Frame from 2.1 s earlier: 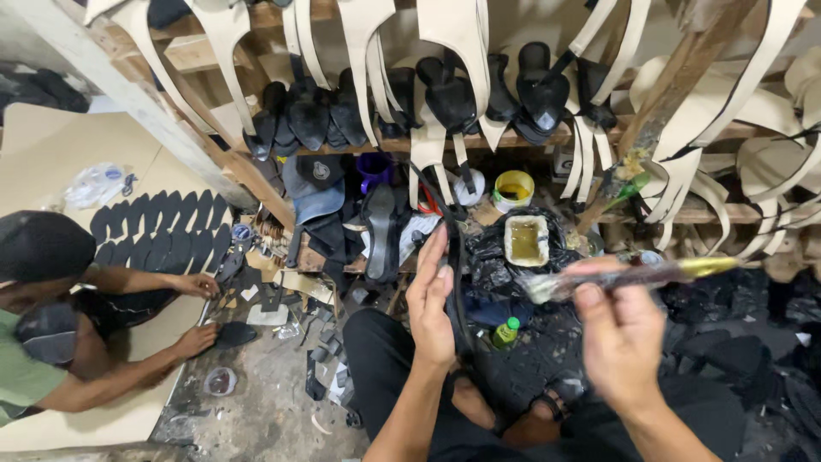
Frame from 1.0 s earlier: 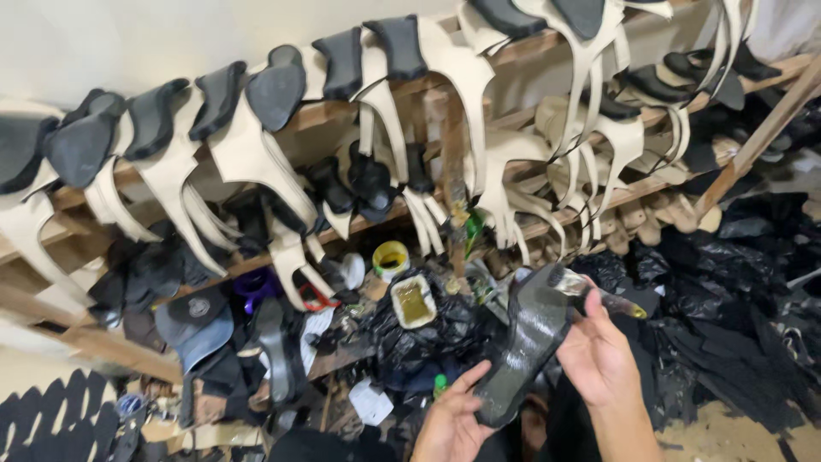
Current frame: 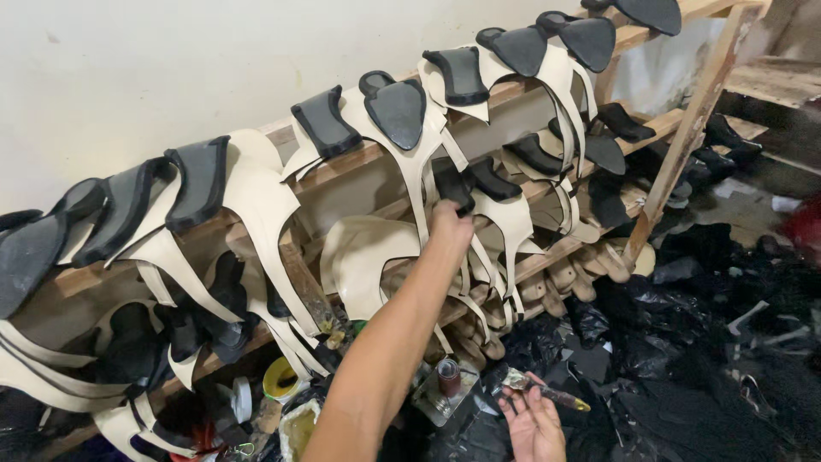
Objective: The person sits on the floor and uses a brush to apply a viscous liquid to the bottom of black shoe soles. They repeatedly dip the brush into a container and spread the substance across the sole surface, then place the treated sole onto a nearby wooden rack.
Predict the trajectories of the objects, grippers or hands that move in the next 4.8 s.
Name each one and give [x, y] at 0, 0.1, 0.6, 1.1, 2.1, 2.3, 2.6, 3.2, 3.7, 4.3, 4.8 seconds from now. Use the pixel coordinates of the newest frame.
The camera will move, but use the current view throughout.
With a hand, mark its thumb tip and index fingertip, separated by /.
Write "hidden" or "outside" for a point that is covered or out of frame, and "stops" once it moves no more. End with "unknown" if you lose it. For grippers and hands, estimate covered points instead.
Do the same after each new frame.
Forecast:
glue brush with yellow-tipped handle: [545, 390] [544, 391] [530, 388] [473, 417] outside outside outside outside outside outside outside
left hand: [460, 183]/[456, 177] [455, 190]/[449, 183] [494, 314]/[490, 283] outside outside outside outside outside outside outside outside
right hand: [538, 380]/[527, 360] [537, 378]/[524, 360] [521, 374]/[508, 356] [456, 403]/[444, 393] outside outside outside/[288, 460] outside outside outside outside

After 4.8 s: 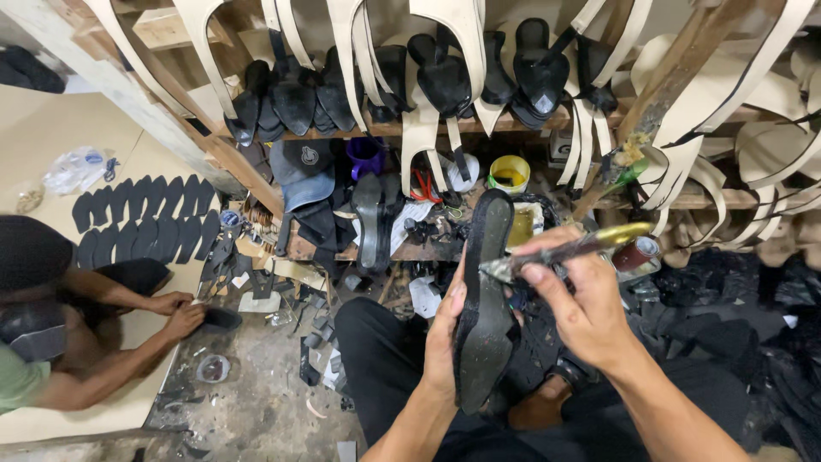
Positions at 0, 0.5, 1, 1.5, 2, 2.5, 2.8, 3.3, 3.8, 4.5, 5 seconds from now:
glue brush with yellow-tipped handle: [567, 250] [554, 261] [527, 329] [524, 336] [528, 325] [486, 422] [491, 410] [640, 226] [582, 275] [539, 221] [546, 224]
black shoe sole: [486, 302] [480, 301] [469, 295] [469, 293] [472, 289] [450, 274] [441, 266] [497, 286] [473, 260] [426, 340] [441, 326]
left hand: [457, 285]/[479, 239] [452, 281]/[471, 238] [440, 269]/[471, 260] [441, 260]/[477, 270] [445, 251]/[481, 264] [418, 231]/[456, 234] [409, 231]/[442, 227] [471, 266]/[511, 263] [450, 258]/[484, 232] [404, 321]/[433, 317] [418, 310]/[449, 311]
right hand: [530, 267]/[523, 253] [518, 283]/[511, 269] [487, 330]/[487, 309] [485, 334]/[481, 318] [498, 318]/[486, 305] [483, 386]/[473, 365] [478, 391]/[466, 368] [632, 223]/[616, 208] [574, 275]/[560, 259] [515, 225]/[527, 225] [529, 234]/[539, 228]

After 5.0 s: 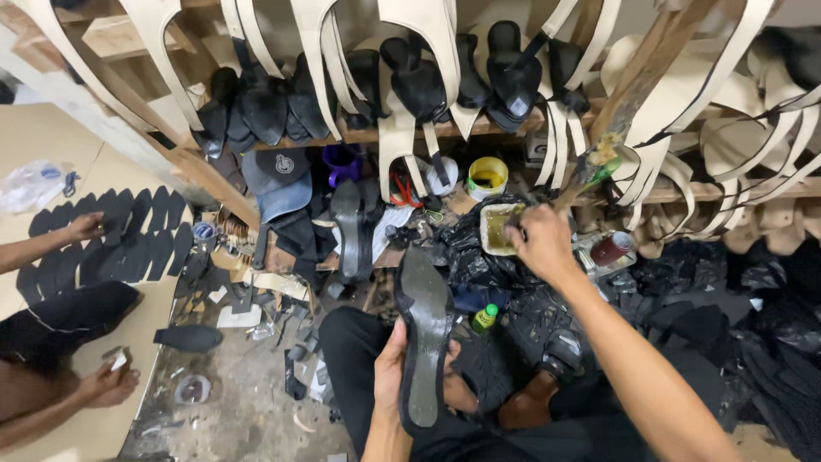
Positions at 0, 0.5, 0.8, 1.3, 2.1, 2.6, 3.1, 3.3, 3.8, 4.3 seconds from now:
glue brush with yellow-tipped handle: [523, 226] [572, 216] [562, 229] [557, 252] [541, 295] [560, 207] [506, 314] [538, 286] [532, 226] [533, 223]
black shoe sole: [423, 336] [467, 335] [476, 345] [481, 336] [467, 324] [476, 333] [459, 327] [470, 329] [441, 333] [438, 317]
left hand: [399, 321]/[431, 320] [448, 323]/[461, 283] [459, 335]/[470, 290] [463, 328]/[476, 284] [452, 307]/[469, 266] [456, 326]/[473, 285] [447, 306]/[464, 267] [453, 307]/[468, 270] [419, 314]/[435, 305] [418, 310]/[434, 293]
right hand: [507, 236]/[517, 230] [542, 238]/[535, 227] [530, 242]/[524, 230] [520, 268]/[515, 253] [510, 306]/[503, 290] [523, 221]/[521, 211] [493, 317]/[484, 302] [511, 297]/[494, 280] [508, 229]/[515, 222] [515, 235]/[530, 233]

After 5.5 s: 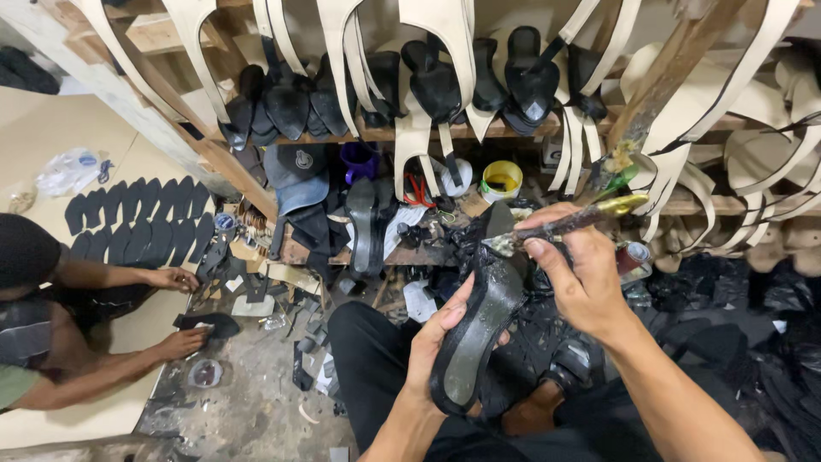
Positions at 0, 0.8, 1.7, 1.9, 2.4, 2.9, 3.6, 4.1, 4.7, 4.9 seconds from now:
glue brush with yellow-tipped handle: [564, 225] [523, 307] [504, 396] [536, 310] [569, 239] [535, 208] [563, 219] [534, 300] [530, 297] [526, 313]
black shoe sole: [482, 311] [469, 293] [473, 274] [474, 280] [475, 291] [430, 305] [453, 277] [477, 253] stops
left hand: [457, 309]/[488, 267] [448, 295]/[470, 254] [443, 288]/[469, 243] [442, 295]/[466, 256] [446, 300]/[479, 256] [402, 312]/[424, 293] [427, 286]/[447, 256] [448, 270]/[473, 231] stops
right hand: [531, 242]/[522, 230] [503, 303]/[497, 285] [483, 370]/[470, 344] [496, 333]/[489, 315] [520, 252]/[521, 239] [514, 212]/[519, 211] [538, 241]/[532, 232] [506, 299]/[500, 280] [498, 310]/[490, 293] [489, 324]/[484, 305]

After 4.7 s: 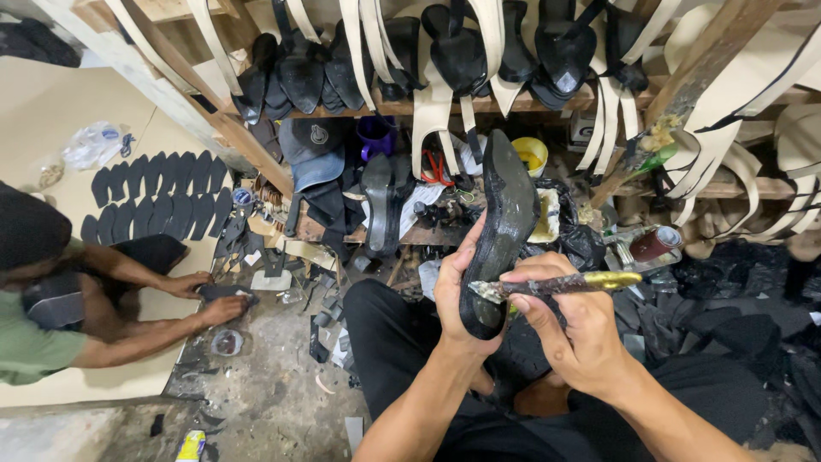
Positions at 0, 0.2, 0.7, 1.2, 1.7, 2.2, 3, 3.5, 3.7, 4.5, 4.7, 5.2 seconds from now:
glue brush with yellow-tipped handle: [554, 285] [549, 302] [549, 321] [543, 327] [700, 218] [622, 251] [613, 297] [600, 270] [594, 277] [532, 323] [547, 311] [533, 352]
black shoe sole: [499, 234] [497, 236] [510, 241] [518, 249] [506, 265] [471, 262] [464, 296] [498, 315] [507, 318] [494, 305] [489, 306] [488, 301]
left hand: [466, 249]/[498, 208] [466, 250]/[495, 208] [474, 249]/[514, 216] [481, 254]/[524, 224] [472, 271]/[511, 255] [418, 237]/[459, 209] [433, 247]/[471, 230] [471, 269]/[502, 254] [477, 273]/[509, 252] [465, 262]/[492, 252] [464, 257]/[490, 251] [464, 255]/[505, 252]
right hand: [518, 298]/[511, 280] [508, 312]/[504, 292] [518, 320]/[508, 300] [505, 334]/[497, 314] [622, 245]/[617, 227] [609, 267]/[586, 246] [578, 307]/[563, 288] [562, 251]/[576, 233] [559, 254]/[572, 234] [513, 303]/[514, 279] [521, 306]/[519, 279] [515, 337]/[507, 303]

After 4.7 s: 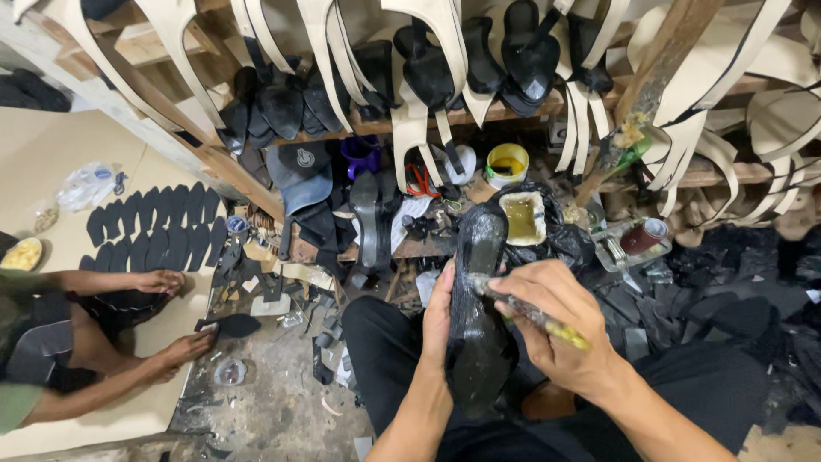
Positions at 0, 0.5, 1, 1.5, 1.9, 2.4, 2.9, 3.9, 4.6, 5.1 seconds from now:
glue brush with yellow-tipped handle: [529, 312] [518, 353] [529, 346] [516, 387] [525, 358] [574, 243] [548, 255] [516, 335] [514, 336] [569, 289]
black shoe sole: [478, 312] [476, 307] [483, 310] [480, 304] [482, 304] [483, 316] [482, 316] [459, 299] [473, 324] [469, 319]
left hand: [451, 265]/[475, 258] [449, 264]/[488, 258] [454, 264]/[486, 254] [452, 265]/[484, 255] [456, 265]/[489, 252] [460, 271]/[491, 250] [458, 267]/[488, 265] [427, 250]/[464, 246] [449, 280]/[478, 261] [442, 267]/[471, 260]
right hand: [505, 309]/[498, 284] [501, 340]/[488, 308] [507, 350]/[493, 310] [497, 360]/[480, 335] [497, 358]/[484, 336] [526, 254]/[525, 236] [519, 241]/[522, 224] [491, 342]/[485, 323] [527, 299]/[515, 270] [531, 295]/[522, 272]

